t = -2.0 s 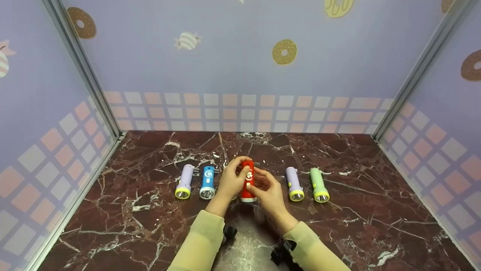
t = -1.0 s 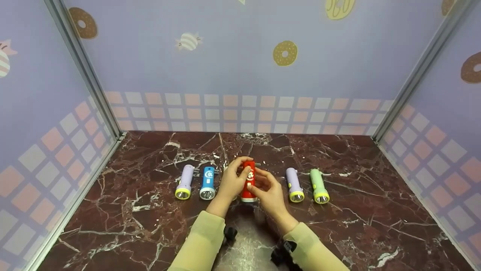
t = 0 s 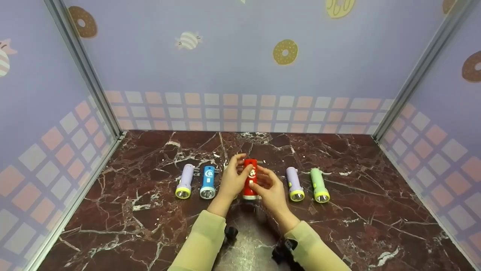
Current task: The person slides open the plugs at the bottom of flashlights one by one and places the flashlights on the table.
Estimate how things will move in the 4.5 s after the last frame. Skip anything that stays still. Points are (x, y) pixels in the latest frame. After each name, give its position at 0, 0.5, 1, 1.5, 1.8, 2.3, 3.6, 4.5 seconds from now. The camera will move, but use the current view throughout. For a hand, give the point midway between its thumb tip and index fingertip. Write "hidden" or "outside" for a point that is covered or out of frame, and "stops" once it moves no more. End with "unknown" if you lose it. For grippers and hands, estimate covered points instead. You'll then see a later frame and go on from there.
left hand: (247, 157) (251, 160) (250, 161) (249, 159) (246, 158) (245, 158) (247, 162) (248, 169)

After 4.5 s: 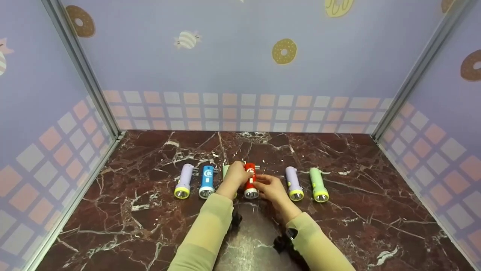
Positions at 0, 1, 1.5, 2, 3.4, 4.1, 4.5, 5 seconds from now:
left hand: (247, 169) (245, 172) (245, 172) (245, 172) (260, 155) (276, 164) (282, 172) (287, 176)
right hand: (251, 177) (250, 179) (250, 179) (251, 179) (273, 165) (293, 164) (295, 168) (293, 175)

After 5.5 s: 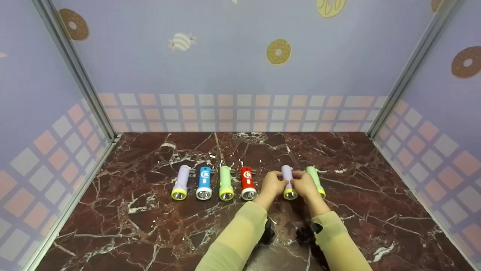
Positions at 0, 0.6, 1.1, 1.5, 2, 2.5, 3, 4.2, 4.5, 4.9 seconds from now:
purple flashlight with yellow rim: (289, 183) (286, 179) (283, 176) (279, 176) (274, 176) (268, 175) stops
left hand: (283, 175) (280, 171) (277, 169) (274, 168) (269, 169) (263, 169) (259, 170) stops
right hand: (288, 174) (287, 170) (285, 168) (281, 167) (276, 167) (270, 167) (267, 168) stops

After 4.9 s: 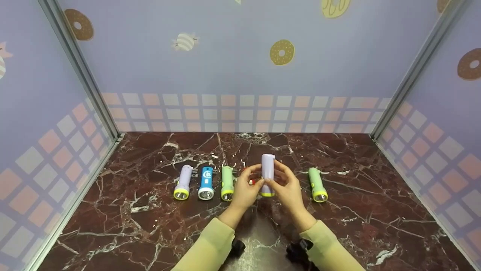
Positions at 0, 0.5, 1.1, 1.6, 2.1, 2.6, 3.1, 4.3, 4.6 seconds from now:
purple flashlight with yellow rim: (268, 175) (268, 176) (267, 176) (264, 178) (260, 181) (256, 184) stops
left hand: (261, 171) (260, 171) (259, 170) (256, 165) (253, 161) (254, 162) stops
right hand: (267, 167) (267, 167) (267, 168) (264, 170) (259, 173) (256, 176) stops

